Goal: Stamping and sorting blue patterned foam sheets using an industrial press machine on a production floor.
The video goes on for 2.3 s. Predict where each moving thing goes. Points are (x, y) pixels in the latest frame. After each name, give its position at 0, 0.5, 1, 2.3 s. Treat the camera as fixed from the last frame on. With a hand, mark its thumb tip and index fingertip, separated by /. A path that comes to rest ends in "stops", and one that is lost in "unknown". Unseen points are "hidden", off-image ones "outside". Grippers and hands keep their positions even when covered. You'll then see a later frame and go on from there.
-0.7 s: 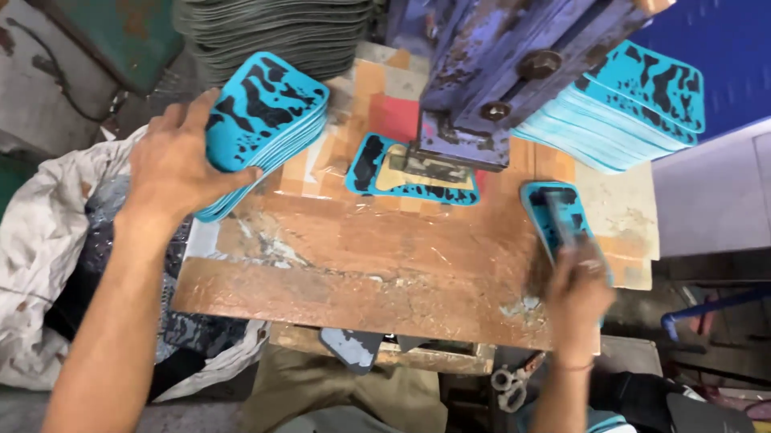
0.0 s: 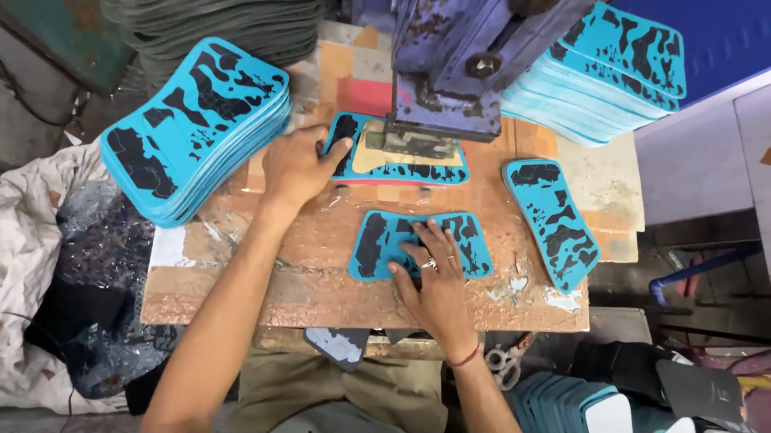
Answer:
blue patterned foam sheet: (395, 156) (247, 279) (269, 283) (198, 98)
blue patterned foam sheet: (419, 245) (401, 191) (385, 172) (396, 160)
blue patterned foam sheet: (553, 223) (553, 223) (553, 223) (466, 250)
left hand: (349, 148)/(331, 150) (201, 276)/(198, 275) (230, 276)/(226, 280) (196, 197)/(170, 179)
right hand: (389, 270)/(401, 247) (337, 257)/(354, 200) (329, 235)/(340, 188) (463, 270)/(471, 247)

